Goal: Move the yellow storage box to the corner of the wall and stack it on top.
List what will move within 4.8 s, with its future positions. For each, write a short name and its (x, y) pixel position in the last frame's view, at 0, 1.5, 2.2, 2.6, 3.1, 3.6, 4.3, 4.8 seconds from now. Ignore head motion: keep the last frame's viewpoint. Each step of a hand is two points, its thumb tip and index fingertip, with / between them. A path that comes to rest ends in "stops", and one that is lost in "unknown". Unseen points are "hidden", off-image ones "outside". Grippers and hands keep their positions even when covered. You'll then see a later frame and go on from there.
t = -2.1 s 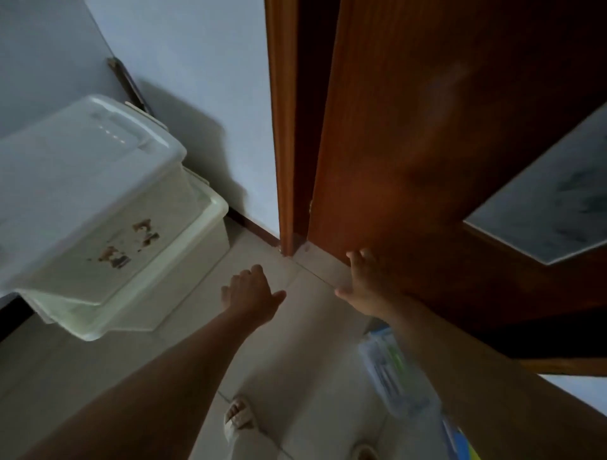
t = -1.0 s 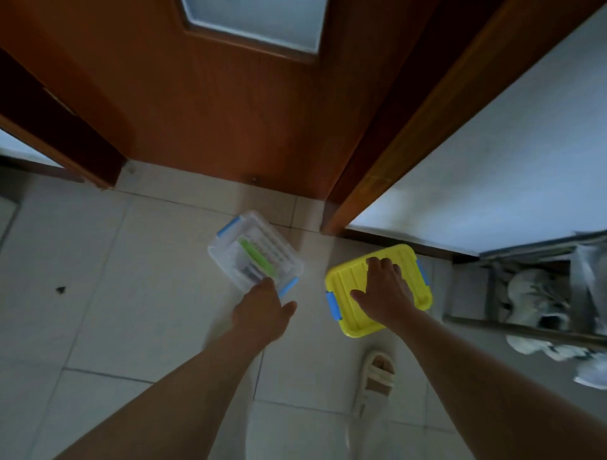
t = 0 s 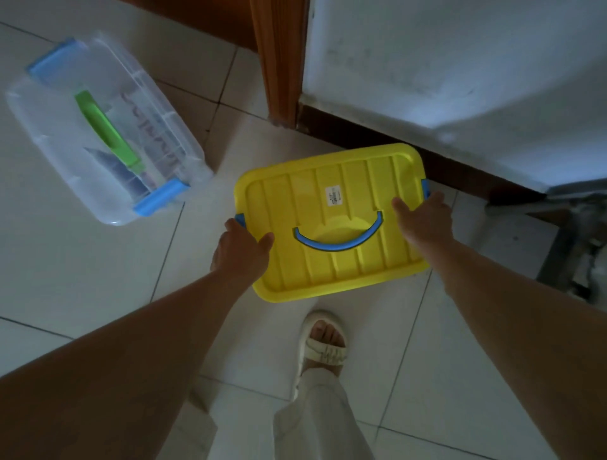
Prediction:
yellow-lidded storage box with blue handle: (335, 223) outside hidden hidden hidden hidden hidden outside

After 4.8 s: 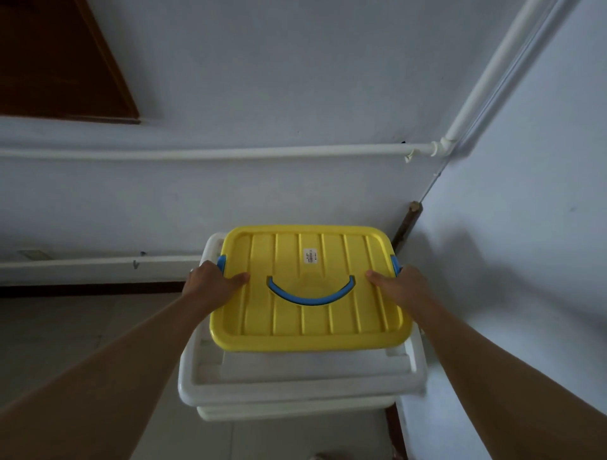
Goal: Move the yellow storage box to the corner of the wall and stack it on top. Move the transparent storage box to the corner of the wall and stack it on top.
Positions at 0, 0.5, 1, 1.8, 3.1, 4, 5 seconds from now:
yellow-lidded storage box with blue handle: (310, 287) (311, 284) (310, 284) (285, 279) stops
left hand: (249, 271)/(217, 277) (235, 319)/(210, 312) (234, 319)/(212, 317) (265, 315)/(218, 292) outside outside outside
right hand: (365, 268)/(394, 270) (395, 311)/(403, 282) (395, 311)/(402, 286) (388, 324)/(418, 292) outside outside outside

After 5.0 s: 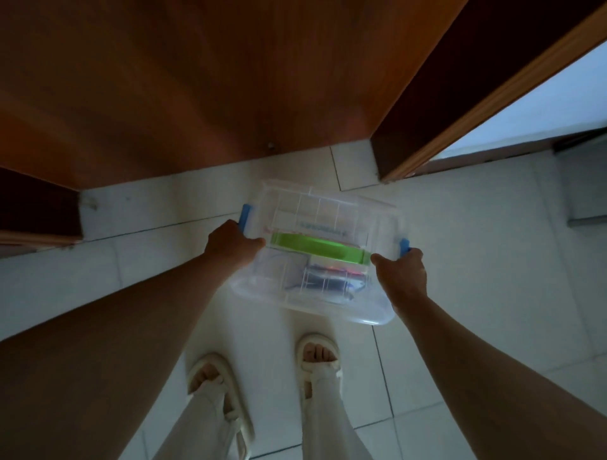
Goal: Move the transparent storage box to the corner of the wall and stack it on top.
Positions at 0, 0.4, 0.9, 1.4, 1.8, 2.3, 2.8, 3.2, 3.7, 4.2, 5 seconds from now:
transparent storage box with green handle: (320, 251) (235, 222) hidden hidden hidden hidden hidden hidden hidden hidden hidden
left hand: (265, 237)/(241, 233) (113, 217)/(83, 216) unknown
right hand: (377, 257)/(402, 251) (335, 206)/(384, 188) unknown

